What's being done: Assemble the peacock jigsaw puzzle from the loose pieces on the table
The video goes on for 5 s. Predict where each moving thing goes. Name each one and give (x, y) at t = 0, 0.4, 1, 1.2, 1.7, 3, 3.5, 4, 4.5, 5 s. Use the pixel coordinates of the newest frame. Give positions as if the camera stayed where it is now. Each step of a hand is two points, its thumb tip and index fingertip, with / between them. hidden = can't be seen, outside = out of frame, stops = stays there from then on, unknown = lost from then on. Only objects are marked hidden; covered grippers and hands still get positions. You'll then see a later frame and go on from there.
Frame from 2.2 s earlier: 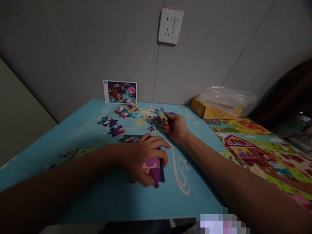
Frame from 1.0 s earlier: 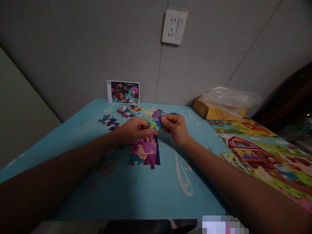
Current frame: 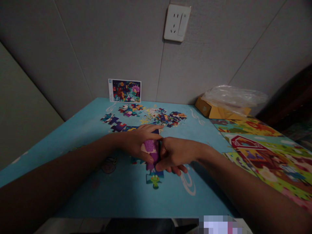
green frog puzzle piece: (155, 179) (157, 183) (156, 183) (156, 183) (155, 184) (155, 186) (154, 184) (151, 183) (166, 191) (166, 191)
left hand: (152, 167)/(163, 143) (153, 165)/(163, 142) (148, 174)/(166, 144) (148, 173)/(166, 145) (148, 172)/(165, 145) (151, 132)/(153, 128) (149, 130)/(151, 127) (149, 130)/(150, 128) (144, 125)/(143, 129) (153, 133)/(156, 127)
right hand: (157, 172)/(169, 171) (157, 175)/(169, 175) (159, 179)/(177, 188) (162, 195)/(183, 196) (166, 183)/(172, 186) (153, 194)/(150, 186) (156, 196)/(148, 188) (156, 201)/(145, 184) (159, 209)/(152, 182) (164, 123)/(164, 121)

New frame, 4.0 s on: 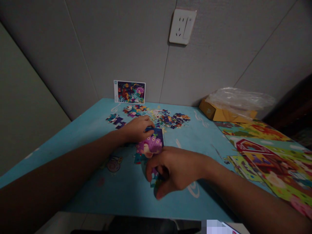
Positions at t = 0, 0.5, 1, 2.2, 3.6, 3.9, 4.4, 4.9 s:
green frog puzzle piece: (155, 183) (170, 192) stops
purple and orange puzzle piece: hidden hidden (167, 121) (157, 124) (144, 115) (140, 116) hidden hidden
blue puzzle piece: hidden hidden hidden hidden hidden (169, 121) (158, 120) (145, 113)
left hand: (153, 131)/(154, 129) (148, 126)/(147, 130) (157, 134)/(159, 128) (154, 122)/(156, 113) (143, 111)/(145, 107) (139, 118)/(141, 116) (154, 120)/(157, 112) (144, 112)/(145, 107)
right hand: (160, 201)/(149, 184) (162, 209)/(156, 182) (168, 124)/(168, 122) (163, 119)/(162, 119) (165, 123)/(168, 113) (165, 124)/(167, 119) (158, 127)/(156, 113) (165, 121)/(166, 113)

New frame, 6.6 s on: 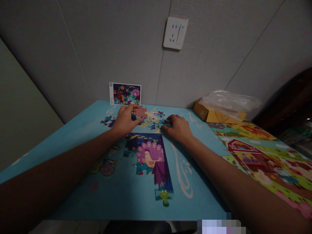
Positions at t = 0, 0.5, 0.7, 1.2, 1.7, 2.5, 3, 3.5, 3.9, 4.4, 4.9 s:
reddish-brown puzzle piece: (140, 113) (136, 117) (137, 119) (137, 120) hidden hidden hidden hidden hidden hidden hidden
navy puzzle piece with yellow patch: hidden hidden hidden (169, 121) (169, 121) (155, 121) (153, 119) (150, 117) (138, 115) hidden hidden
light blue and teal puzzle piece: hidden hidden hidden hidden hidden hidden hidden hidden (155, 131) (154, 123) (154, 127)
left hand: (141, 120)/(140, 109) (139, 121)/(138, 114) (139, 121)/(139, 117) (141, 120)/(140, 117) (145, 122)/(146, 118) (151, 123)/(152, 112) (148, 121)/(150, 112) (145, 119)/(147, 112) (135, 116)/(135, 110) (150, 127)/(153, 119) (149, 127)/(153, 122)
right hand: (164, 126)/(168, 120) (164, 127)/(166, 119) (167, 126)/(165, 119) (168, 123)/(169, 118) (171, 116)/(166, 112) (160, 124)/(158, 119) (158, 127)/(159, 114) (154, 134)/(155, 120) (156, 133)/(155, 118) (159, 123)/(157, 116) (160, 121)/(157, 119)

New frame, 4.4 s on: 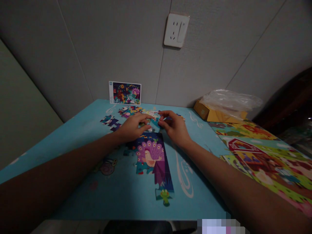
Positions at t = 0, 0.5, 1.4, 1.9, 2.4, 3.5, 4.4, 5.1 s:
light blue and teal puzzle piece: (155, 122) (155, 126) (141, 187) (144, 189) (146, 191) (145, 193) stops
left hand: (150, 126)/(153, 119) (149, 127)/(154, 121) (153, 142)/(156, 139) (149, 153)/(163, 143) (147, 154)/(162, 143) (149, 161)/(162, 144) (144, 175)/(163, 147) (144, 173)/(165, 147)
right hand: (159, 122)/(158, 115) (160, 120)/(157, 118) (144, 178)/(139, 173) (146, 176)/(141, 177) (147, 175)/(140, 176) (152, 179)/(148, 179) (153, 188)/(150, 186) (155, 185)/(137, 186)

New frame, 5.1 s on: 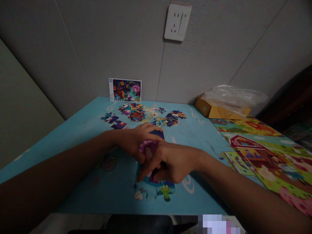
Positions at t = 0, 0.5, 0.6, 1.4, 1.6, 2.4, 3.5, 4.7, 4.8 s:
left hand: (145, 169)/(165, 144) (144, 172)/(162, 144) (144, 172)/(162, 144) (145, 171)/(166, 144) (146, 170)/(165, 143) (147, 165)/(164, 144) (152, 147)/(161, 142) (153, 124)/(155, 108) (153, 123)/(156, 111)
right hand: (155, 181)/(138, 182) (156, 176)/(145, 180) (156, 176)/(146, 181) (158, 188)/(138, 185) (159, 189)/(142, 183) (154, 179)/(157, 185) (148, 162)/(146, 165) (162, 112)/(161, 120) (160, 113)/(159, 120)

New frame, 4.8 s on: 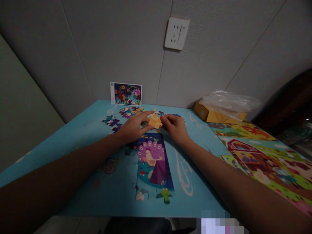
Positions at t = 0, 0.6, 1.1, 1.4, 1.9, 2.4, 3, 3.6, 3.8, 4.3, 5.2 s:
yellow-orange puzzle piece: (155, 121) (134, 116) hidden hidden hidden hidden hidden hidden hidden hidden hidden
pale blue patterned puzzle piece: hidden (156, 126) (155, 126) (152, 123) (131, 111) (129, 111) hidden hidden hidden hidden hidden
purple patterned puzzle piece: hidden hidden hidden hidden hidden hidden hidden (143, 114) (133, 109) (131, 118) hidden
dark multicolored puzzle piece: hidden hidden hidden hidden hidden hidden (168, 116) (174, 114) (175, 116) hidden hidden
red and teal puzzle piece: hidden hidden hidden hidden hidden hidden hidden (168, 123) (168, 123) (168, 124) (151, 121)
left hand: (154, 127)/(156, 116) (129, 119)/(135, 119) (145, 124)/(146, 123) (146, 128)/(150, 118) (136, 113)/(136, 106) (127, 110)/(125, 105) (135, 114)/(135, 110) (141, 116)/(143, 109) (131, 110)/(131, 103) (135, 118)/(135, 115) (148, 124)/(151, 118)
right hand: (160, 117)/(159, 124) (154, 130)/(154, 127) (156, 128)/(156, 124) (154, 127)/(154, 119) (172, 118)/(168, 116) (168, 124)/(178, 123) (169, 123)/(173, 121) (174, 115)/(171, 116) (176, 120)/(176, 121) (166, 129)/(170, 126) (160, 122)/(161, 122)

